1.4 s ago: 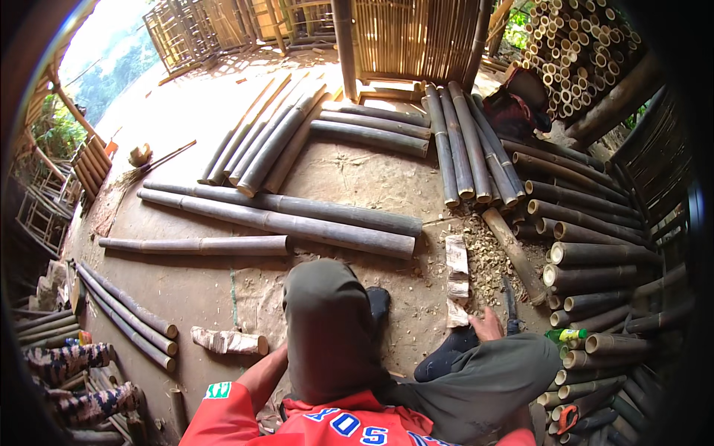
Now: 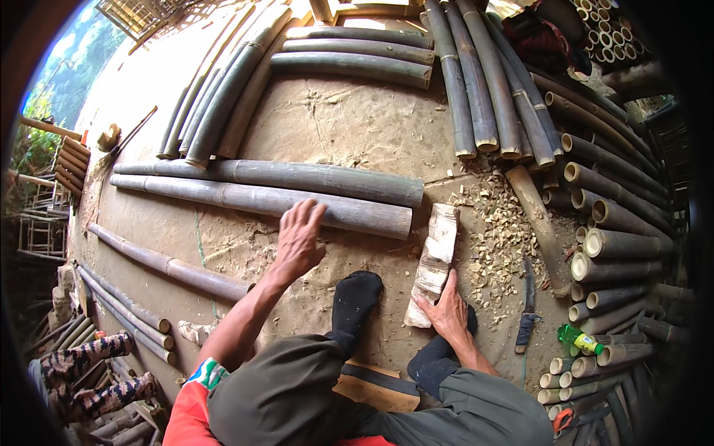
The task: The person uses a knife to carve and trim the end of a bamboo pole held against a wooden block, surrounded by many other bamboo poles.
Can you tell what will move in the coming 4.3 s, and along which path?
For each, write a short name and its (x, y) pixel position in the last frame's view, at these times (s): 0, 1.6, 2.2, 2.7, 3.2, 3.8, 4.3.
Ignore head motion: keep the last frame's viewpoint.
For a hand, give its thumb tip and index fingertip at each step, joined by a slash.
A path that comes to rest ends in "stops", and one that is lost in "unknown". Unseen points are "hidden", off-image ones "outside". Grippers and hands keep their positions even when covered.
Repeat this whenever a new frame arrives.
long thick gray-purple bamboo pole: (259, 201) (275, 227) (288, 229) (287, 229) (280, 228) stops
pale wooden block: (434, 265) (424, 248) stops
long knife with black handle: (528, 306) (529, 287) (450, 248) (449, 249) (442, 252) (440, 252) (434, 249)
left hand: (318, 246)/(319, 206) (337, 237)/(343, 190) (334, 259)/(338, 235) (334, 259)/(340, 234) (323, 263)/(331, 232) (327, 259)/(335, 231) (328, 259)/(335, 230)
right hand: (415, 300)/(455, 269) (523, 313)/(531, 306) (461, 294)/(478, 260) (463, 289)/(477, 271) (457, 295)/(471, 266) (458, 281)/(471, 270) (454, 281)/(467, 270)

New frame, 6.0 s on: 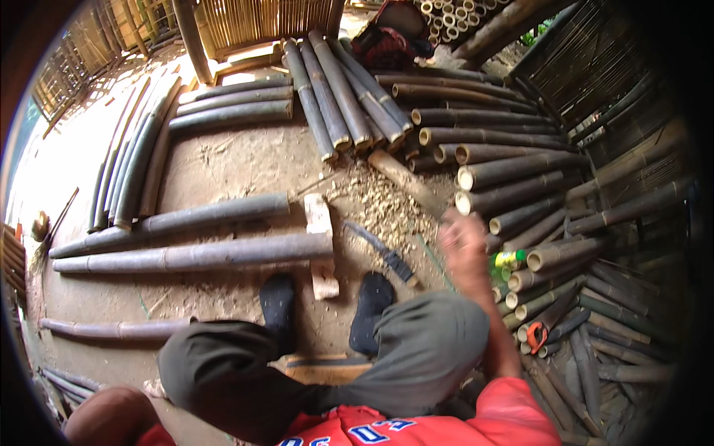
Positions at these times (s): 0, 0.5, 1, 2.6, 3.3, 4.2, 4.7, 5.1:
long thick gray-purple bamboo pole: (199, 256) (199, 256) (199, 256) (199, 256) (199, 256) (199, 256) (201, 250) (212, 262)
left hand: (154, 315)/(123, 259) outside (208, 415)/(184, 383) (204, 403)/(179, 371) unknown

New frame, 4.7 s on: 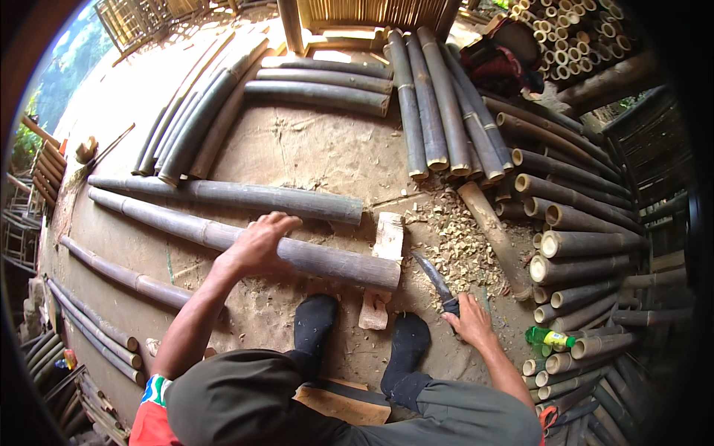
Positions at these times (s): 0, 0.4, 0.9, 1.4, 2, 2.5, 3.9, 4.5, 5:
long thick gray-purple bamboo pole: (238, 240) (248, 250) (247, 247) (242, 246) stops
long knife with black handle: (440, 285) (447, 279) (406, 265) (400, 270) (386, 258) (390, 258) (388, 257) (410, 273) (395, 262)
left hand: (291, 266)/(295, 221) (295, 280)/(302, 248) (295, 281)/(300, 250) (296, 278)/(303, 249) (298, 264)/(301, 246) (299, 259)/(301, 245) (297, 274)/(300, 247) (298, 271)/(300, 248) (300, 253)/(301, 241)
right hand: (446, 313)/(461, 298) (447, 308)/(452, 300) (416, 300)/(428, 279) (407, 288)/(421, 278) (407, 290)/(421, 280) (404, 286)/(420, 276) (412, 288)/(424, 280) (415, 291)/(428, 284) (414, 287)/(426, 279)

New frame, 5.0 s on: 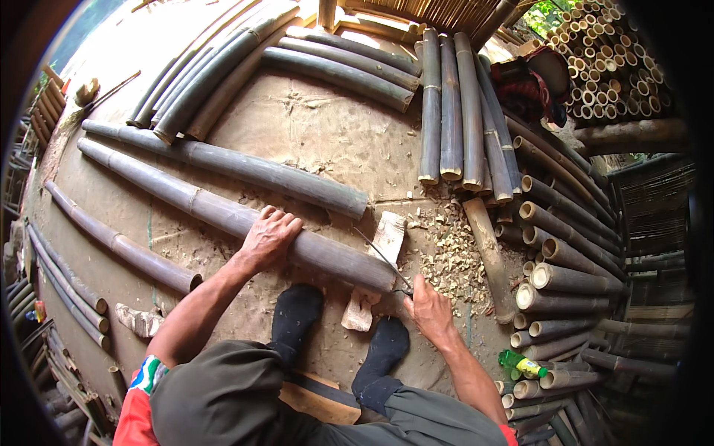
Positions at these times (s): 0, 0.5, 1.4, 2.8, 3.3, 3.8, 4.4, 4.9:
left hand: (290, 238)/(293, 227) (289, 238)/(290, 229) (275, 262)/(285, 227) (281, 242)/(284, 225) (280, 248)/(282, 231) (282, 246)/(284, 230) (281, 240)/(286, 224) (282, 259)/(290, 216)
right hand: (403, 294)/(417, 288) (391, 295)/(409, 285) (393, 294)/(413, 284) (405, 295)/(418, 286) (396, 291)/(412, 280) (397, 288)/(411, 283) (417, 291)/(426, 287) (401, 296)/(418, 281)

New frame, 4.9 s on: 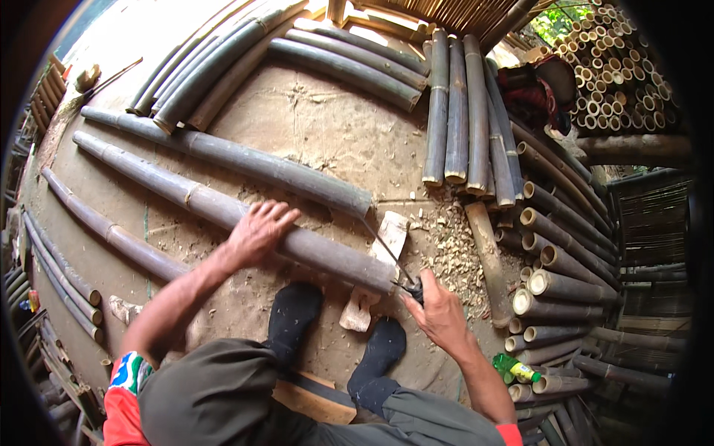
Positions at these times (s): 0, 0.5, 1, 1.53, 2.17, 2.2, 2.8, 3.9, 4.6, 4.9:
long knife with black handle: (395, 261) (386, 259) (386, 273) (398, 267) (403, 281) (400, 278) (403, 260) (389, 260) (394, 262) (397, 282)
left hand: (283, 254)/(294, 212) (272, 242)/(276, 222) (271, 247)/(277, 225) (280, 239)/(282, 222) (274, 233)/(279, 218) (275, 232)/(281, 216) (262, 244)/(270, 221) (267, 245)/(272, 220) (268, 237)/(273, 211) (266, 234)/(272, 212)
right hand: (405, 299)/(422, 284) (405, 290)/(419, 285) (397, 292)/(414, 284) (413, 295)/(424, 286) (409, 294)/(423, 288) (409, 293)/(423, 287) (415, 289)/(427, 284) (407, 294)/(421, 286) (411, 289)/(423, 283) (401, 293)/(418, 284)

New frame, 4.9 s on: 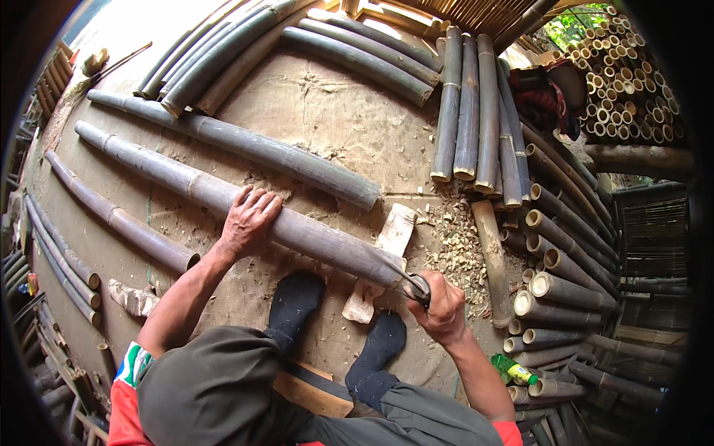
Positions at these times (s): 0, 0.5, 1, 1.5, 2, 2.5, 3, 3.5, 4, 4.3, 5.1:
long knife with black handle: (403, 275) (412, 259) (415, 259) (395, 252) (403, 270) (404, 253) (396, 249) (404, 262) (406, 252) (401, 269) (424, 268)
left hand: (272, 220)/(279, 198) (273, 219)/(279, 197) (275, 230)/(282, 196) (263, 237)/(274, 209) (265, 238)/(277, 208) (271, 237)/(278, 208) (270, 229)/(278, 205) (276, 237)/(279, 208) (276, 217)/(284, 197) stops
right hand: (407, 286)/(424, 279) (423, 286)/(435, 280) (427, 285)/(436, 283) (411, 286)/(424, 278) (409, 285)/(426, 278) (418, 287)/(429, 281) (417, 286)/(429, 276) (411, 287)/(428, 280) (421, 287)/(435, 279) (410, 288)/(428, 285) (420, 289)/(436, 281)

